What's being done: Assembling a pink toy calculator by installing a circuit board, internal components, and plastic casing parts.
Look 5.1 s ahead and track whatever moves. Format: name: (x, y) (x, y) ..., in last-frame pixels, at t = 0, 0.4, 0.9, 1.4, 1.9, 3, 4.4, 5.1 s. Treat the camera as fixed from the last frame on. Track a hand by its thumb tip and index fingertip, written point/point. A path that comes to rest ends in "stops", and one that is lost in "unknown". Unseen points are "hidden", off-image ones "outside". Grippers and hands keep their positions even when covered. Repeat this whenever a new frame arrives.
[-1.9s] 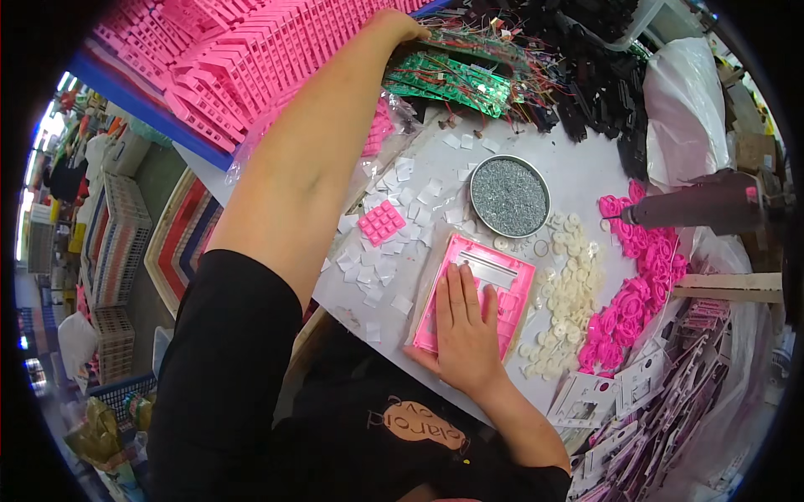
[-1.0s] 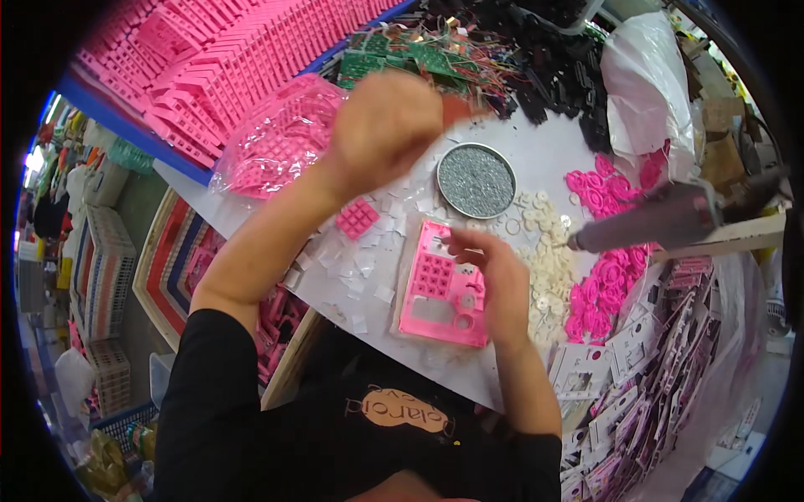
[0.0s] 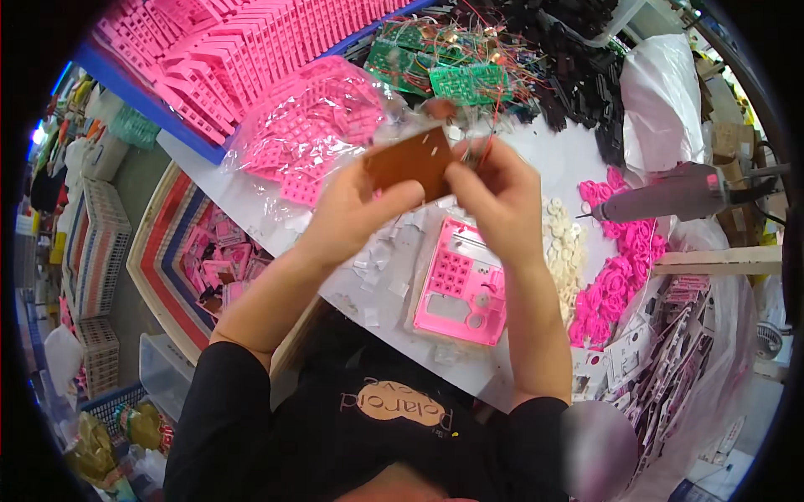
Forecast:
brown circuit board with wires: (410, 164) (428, 228) (414, 240) (420, 262) (430, 336) (452, 274) (451, 271) (461, 275)
left hand: (409, 187)/(411, 148) (432, 246)/(445, 230) (424, 252)/(444, 230) (423, 272)/(438, 261) (423, 341)/(441, 334) (396, 333)/(413, 296) (485, 156)/(477, 155) (449, 285)/(453, 278)
right hand: (447, 169)/(448, 160) (493, 234)/(487, 227) (457, 231)/(455, 242) (482, 275)/(478, 271) (564, 405)/(592, 368) (461, 270)/(463, 235) (453, 316)/(453, 275) (681, 182)/(673, 156)

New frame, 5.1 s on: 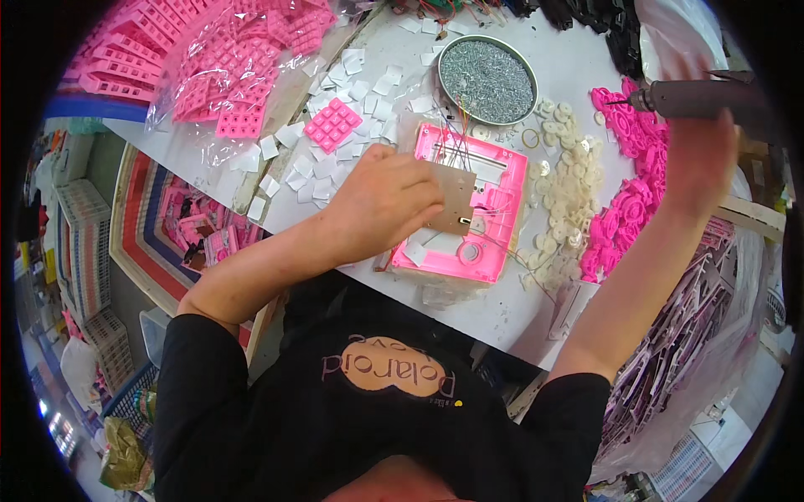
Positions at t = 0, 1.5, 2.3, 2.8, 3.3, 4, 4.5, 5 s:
gray electric screwdriver: (710, 100) (602, 190) (605, 241) (591, 262) (616, 253) (556, 195) (683, 174) (683, 174)
left hand: (431, 211)/(435, 203) (435, 220)/(427, 211) (473, 66)/(468, 67) (483, 72)/(469, 73) (420, 214)/(423, 206) (411, 271)/(411, 241) (421, 272)/(414, 256) (407, 246)/(413, 238)
right hand: (727, 112)/(713, 77) (492, 193)/(505, 153) (502, 229)/(517, 179) (455, 247)/(472, 210) (491, 254)/(494, 200) (405, 174)/(435, 157) (463, 209)/(483, 142) (440, 233)/(440, 221)

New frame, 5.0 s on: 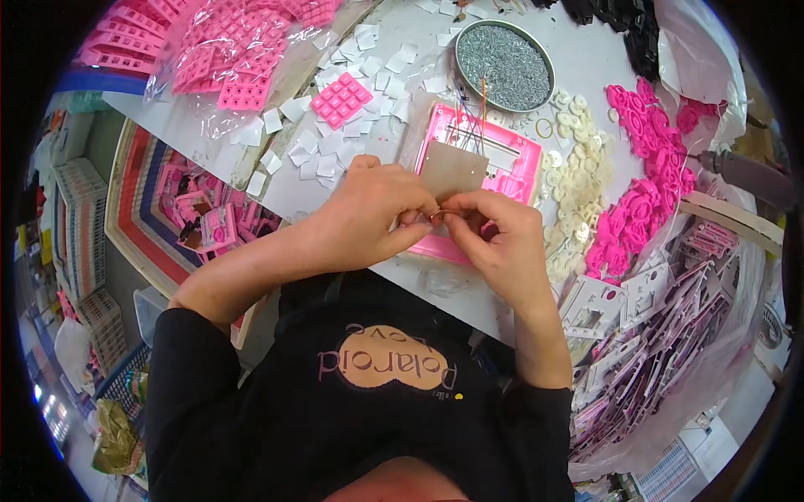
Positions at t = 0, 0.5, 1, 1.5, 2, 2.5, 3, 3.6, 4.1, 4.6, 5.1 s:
small white paper square: (416, 232) (416, 232) (416, 232) (416, 232) (416, 232) (416, 232) (416, 232) (416, 232) (416, 232) (434, 214) (411, 138)
left hand: (416, 229)/(422, 221) (422, 219)/(432, 211) (422, 221)/(425, 216) (423, 218)/(427, 213) (424, 222)/(427, 215) (426, 223)/(424, 220) (424, 216)/(429, 210) (429, 224)/(444, 205) (413, 205)/(419, 191) (425, 215)/(442, 200) (403, 157)/(411, 125)
right hand: (452, 218)/(452, 205) (457, 218)/(458, 213) (456, 215)/(456, 210) (455, 219)/(456, 213) (456, 218)/(456, 212) (453, 226)/(454, 205) (450, 229)/(456, 219) (439, 242)/(443, 224) (445, 245)/(448, 228) (442, 242)/(443, 228) (447, 258)/(439, 230)

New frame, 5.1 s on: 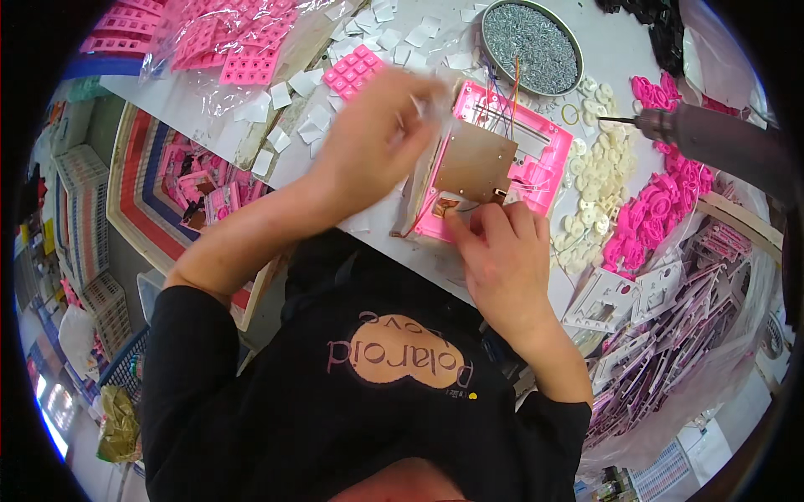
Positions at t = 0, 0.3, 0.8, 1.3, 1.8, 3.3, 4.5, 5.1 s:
left hand: (424, 135)/(436, 101) (400, 235)/(414, 184) (422, 181)/(445, 166) (415, 179)/(422, 172) (464, 213)/(476, 198) (452, 262)/(499, 254) (488, 118)/(492, 105) (494, 120)/(501, 109)
right hand: (466, 244)/(459, 214) (459, 238)/(452, 201) (454, 247)/(448, 217) (439, 206)/(462, 202) (492, 222)/(488, 205) (534, 199)/(531, 186) (486, 174)/(481, 155) (523, 128)/(528, 119)

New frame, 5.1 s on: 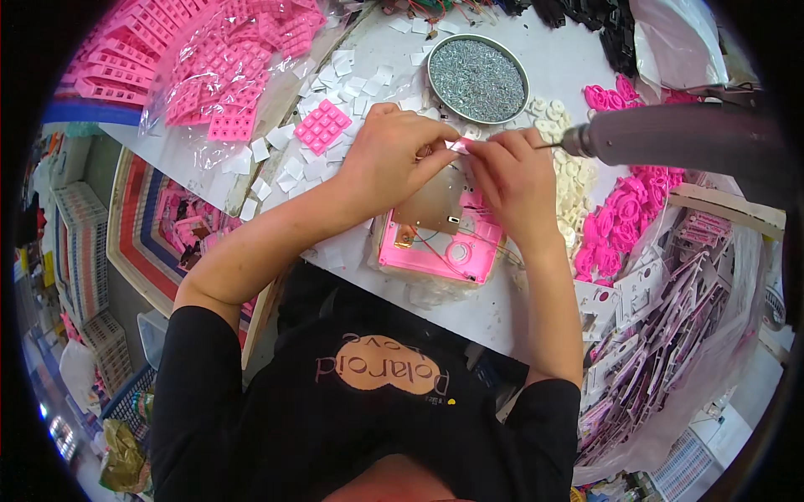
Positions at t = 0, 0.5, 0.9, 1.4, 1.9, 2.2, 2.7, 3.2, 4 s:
left hand: (446, 155)/(451, 144) (461, 174)/(460, 166) (459, 187)/(459, 182) (463, 173)/(462, 162) (458, 167)/(461, 164) (459, 168)/(457, 166) (471, 110)/(457, 100) (449, 144)/(447, 137) (434, 172)/(439, 165)
right hand: (474, 158)/(477, 149) (471, 212)/(475, 204) (479, 208)/(485, 201) (481, 195)/(490, 189) (485, 210)/(478, 194) (483, 216)/(474, 193) (475, 225)/(473, 190) (467, 146)/(473, 135) (495, 75)/(505, 35)

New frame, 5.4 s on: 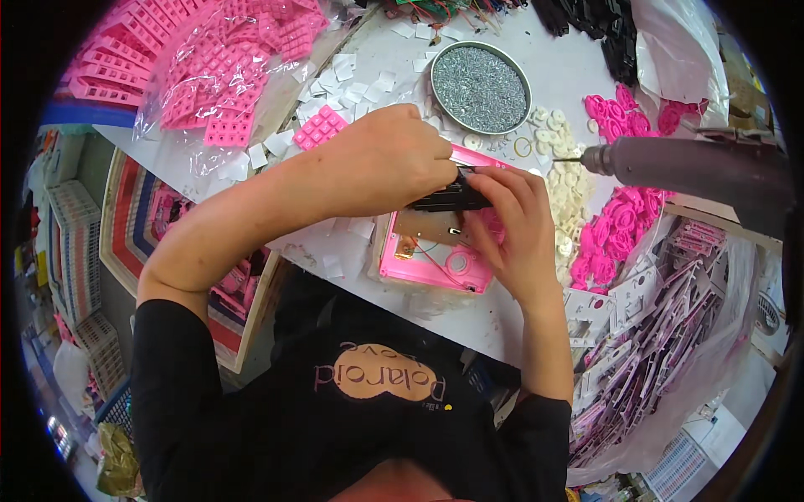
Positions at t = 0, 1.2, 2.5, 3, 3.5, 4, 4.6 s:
gray electric screwdriver: (697, 169) (697, 169) (661, 322) (676, 299) (659, 272) (622, 245) (603, 254)
left hand: (426, 188)/(426, 179) (471, 90)/(463, 81) (450, 233)/(464, 210) (447, 190)/(433, 176) (429, 221)/(444, 182) (433, 217)/(446, 180) (432, 223)/(444, 187)
right hand: (474, 214)/(474, 176) (740, 276)/(765, 280) (602, 332)/(646, 247) (634, 298)/(665, 215) (585, 242)/(618, 171) (519, 205)/(547, 148) (476, 205)/(498, 172)

